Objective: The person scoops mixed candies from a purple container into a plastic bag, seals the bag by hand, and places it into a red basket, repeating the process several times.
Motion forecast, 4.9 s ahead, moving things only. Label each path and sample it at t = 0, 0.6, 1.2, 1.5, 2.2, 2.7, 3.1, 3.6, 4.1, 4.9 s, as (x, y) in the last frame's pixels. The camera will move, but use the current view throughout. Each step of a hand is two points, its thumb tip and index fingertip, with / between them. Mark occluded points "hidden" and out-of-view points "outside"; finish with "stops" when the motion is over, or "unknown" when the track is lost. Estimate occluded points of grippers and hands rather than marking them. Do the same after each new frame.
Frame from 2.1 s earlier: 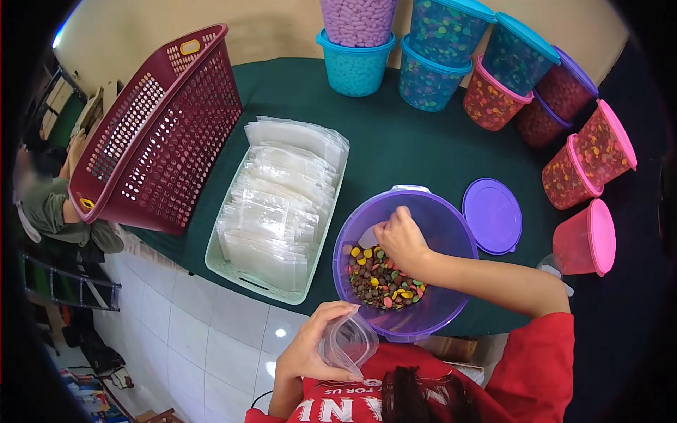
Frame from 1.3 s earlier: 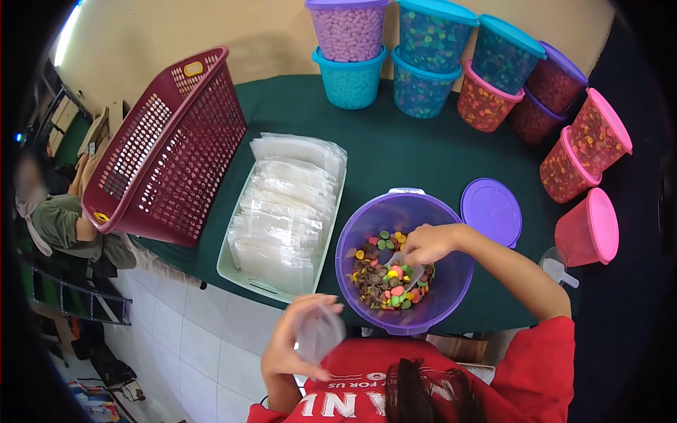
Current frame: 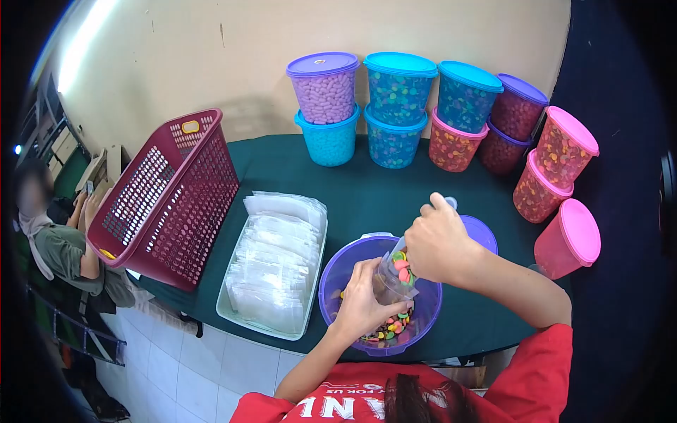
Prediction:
translucent plastic scoop: (402, 259) (401, 257) (371, 283) (372, 299) (387, 311) (426, 244) (387, 257) (397, 294) (391, 290) (382, 285)
clear zip bag: (389, 288) (385, 287) (290, 341) (311, 343) (311, 339) (353, 283) (382, 286) (361, 271) (378, 294) (280, 312)
left hand: (408, 305)/(380, 260) (407, 301)/(379, 254) (230, 334)/(278, 292) (261, 330)/(313, 302) (263, 322)/(315, 299) (381, 313)/(325, 252) (404, 302)/(370, 250) (384, 291)/(337, 245) (373, 313)/(355, 260) (222, 302)/(225, 294)
right hand: (421, 255)/(428, 249) (425, 251)/(434, 243) (378, 283)/(377, 272) (375, 294)/(372, 287) (391, 295)/(394, 297) (439, 224)/(446, 228) (407, 263)/(421, 253) (410, 291)/(414, 281) (409, 286)/(397, 278) (272, 292)/(268, 286)

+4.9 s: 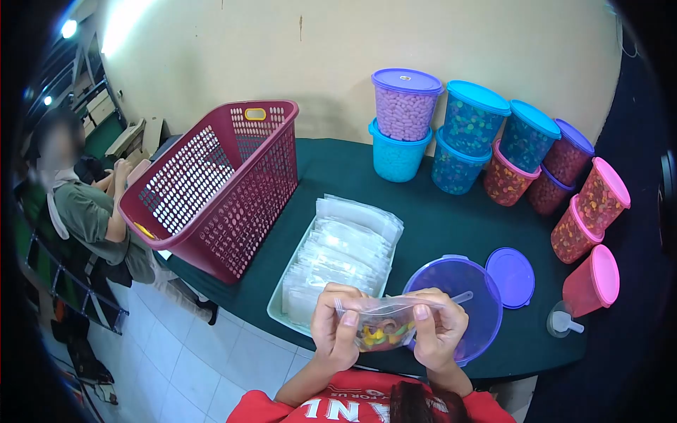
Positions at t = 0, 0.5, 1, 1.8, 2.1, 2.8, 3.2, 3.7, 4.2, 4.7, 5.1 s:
clear zip bag: (385, 325) (310, 311) (290, 313) (222, 311) (142, 206) (175, 221) (180, 232) stops
clear zip bag: hidden hidden hidden hidden hidden hidden hidden (305, 306) (326, 326) (343, 324) (358, 342)
left hand: (353, 315)/(354, 307) (280, 285)/(280, 282) (263, 297)/(268, 283) (188, 291)/(184, 282) (105, 182)/(116, 177) (104, 205)/(110, 196) (170, 290)/(172, 292) (262, 304)/(267, 289) (298, 315)/(303, 308) (316, 321)/(289, 281) (372, 363)/(380, 319)
right hand: (411, 306)/(406, 299) (306, 289)/(308, 283) (276, 288)/(284, 277) (208, 300)/(195, 287) (129, 178)/(130, 176) (163, 206)/(163, 202) (304, 284)/(305, 269) (330, 309)/(334, 305) (372, 335)/(378, 320) (396, 337)/(401, 338) (374, 347)/(386, 350)

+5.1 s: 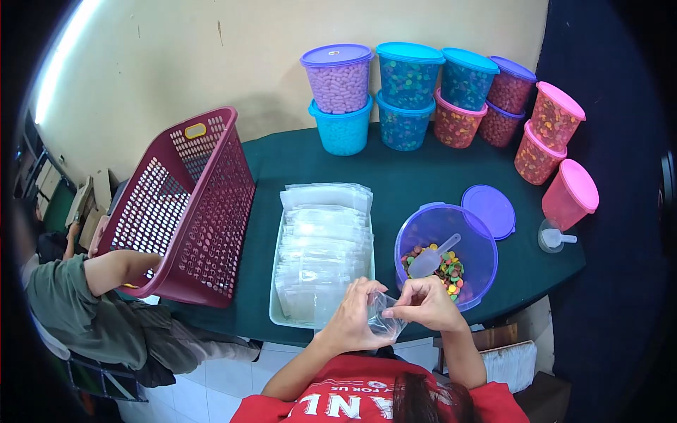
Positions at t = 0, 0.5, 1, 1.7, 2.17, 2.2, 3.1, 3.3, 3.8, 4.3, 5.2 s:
translucent plastic scoop: (428, 261) (428, 261) (428, 261) (428, 261) (431, 259) (429, 261) (429, 247) (444, 270) (418, 279) (410, 248) (450, 249)
clear zip bag: (372, 314) (353, 313) (368, 310) (412, 297) (431, 304) (431, 305) (435, 300) (435, 301) (421, 297) (403, 271) (413, 293)
left hand: (393, 330)/(385, 283) (379, 325)/(369, 289) (385, 323)/(381, 282) (439, 309)/(410, 268) (452, 319)/(426, 279) (454, 318)/(429, 279) (453, 316)/(427, 278) (453, 315)/(424, 277) (439, 324)/(408, 274) (422, 290)/(386, 248) (435, 353)/(331, 274)
right hand: (389, 313)/(402, 312) (382, 325)/(389, 309) (391, 308)/(395, 304) (443, 311)/(438, 304) (448, 243)/(441, 238) (449, 244)/(441, 240) (446, 258)/(442, 253) (469, 264)/(462, 263) (437, 274)/(425, 259) (423, 246)/(420, 238) (458, 225)/(447, 232)

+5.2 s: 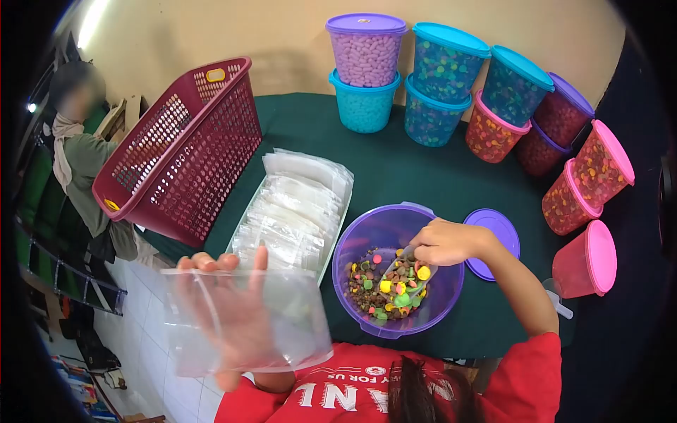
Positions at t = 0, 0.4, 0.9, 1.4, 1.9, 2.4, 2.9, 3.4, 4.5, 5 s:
translucent plastic scoop: (406, 277) (451, 234) (433, 222) (434, 214) (403, 284) (398, 267) hidden hidden (382, 280) (382, 272)
clear zip bag: (249, 321) (381, 256) (405, 258) (399, 254) (309, 278) (335, 274) (367, 263) (385, 253) (287, 278) (291, 298)
left hand: (220, 391)/(176, 261) (404, 278)/(354, 228) (424, 275)/(391, 222) (416, 269)/(386, 217) (308, 323)/(261, 224) (311, 286)/(286, 217) (381, 261)/(316, 222) (397, 273)/(390, 237) (219, 268)/(280, 254) (228, 292)/(292, 281)
right hand: (423, 254)/(413, 256) (470, 214)/(470, 221) (452, 204)/(466, 206) (462, 210)/(468, 200) (415, 286)/(417, 268) (400, 298)/(399, 290) (388, 299)/(403, 252) (397, 290)/(409, 252) (392, 251)/(389, 241) (405, 273)/(396, 261)

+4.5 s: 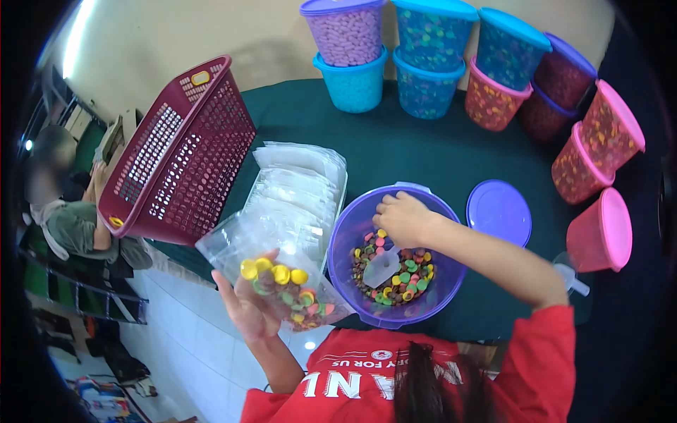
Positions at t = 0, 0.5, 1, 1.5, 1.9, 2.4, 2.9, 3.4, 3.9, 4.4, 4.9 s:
translucent plastic scoop: (383, 266) (387, 260) (375, 241) (380, 263) (404, 248) (406, 209) (406, 225) (420, 186) (405, 217) (395, 238) (388, 252)
clear zip bag: (275, 277) (294, 311) (314, 311) (297, 307) (334, 300) (376, 290) (391, 283) (388, 282) (374, 272) (394, 278) (398, 296)
left hand: (207, 273)/(267, 253) (226, 293)/(285, 277) (255, 283)/(308, 276) (239, 285)/(293, 270) (262, 274)/(324, 272) (334, 255)/(377, 270) (335, 255)/(385, 256) (335, 258)/(380, 260) (304, 264)/(355, 258) (349, 260)/(355, 255) (377, 258)/(380, 251)
right hand: (391, 235)/(387, 225) (406, 258)/(397, 244) (389, 240)/(390, 233) (398, 247)/(395, 243) (433, 229)/(418, 221) (443, 177)/(428, 169) (423, 183)/(405, 179) (464, 138)/(443, 137) (409, 228)/(391, 226) (408, 253)/(391, 247) (416, 247)/(406, 247)

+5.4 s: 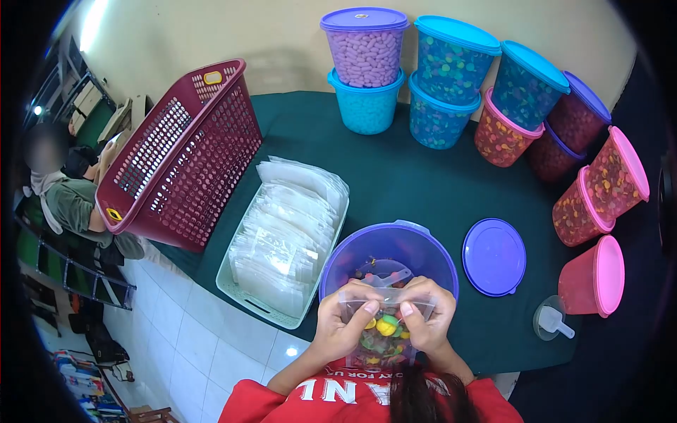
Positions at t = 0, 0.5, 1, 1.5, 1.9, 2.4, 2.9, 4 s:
clear zip bag: (385, 328) (373, 332) (321, 343) (228, 311) (199, 155) (192, 202) stops
clear zip bag: hidden hidden hidden hidden hidden hidden (238, 278) (322, 348)
left hand: (373, 305)/(380, 298) (339, 355)/(345, 346) (222, 374)/(221, 370) (111, 306)/(115, 300) (98, 265)/(103, 259) (170, 276)/(170, 277) (211, 277)/(214, 269) (339, 382)/(308, 310)
right hand: (397, 306)/(401, 299) (341, 346)/(344, 339) (254, 373)/(249, 372) (124, 295)/(119, 290) (110, 187)/(115, 179) (200, 247)/(203, 266) (263, 301)/(267, 301) (335, 362)/(331, 339)

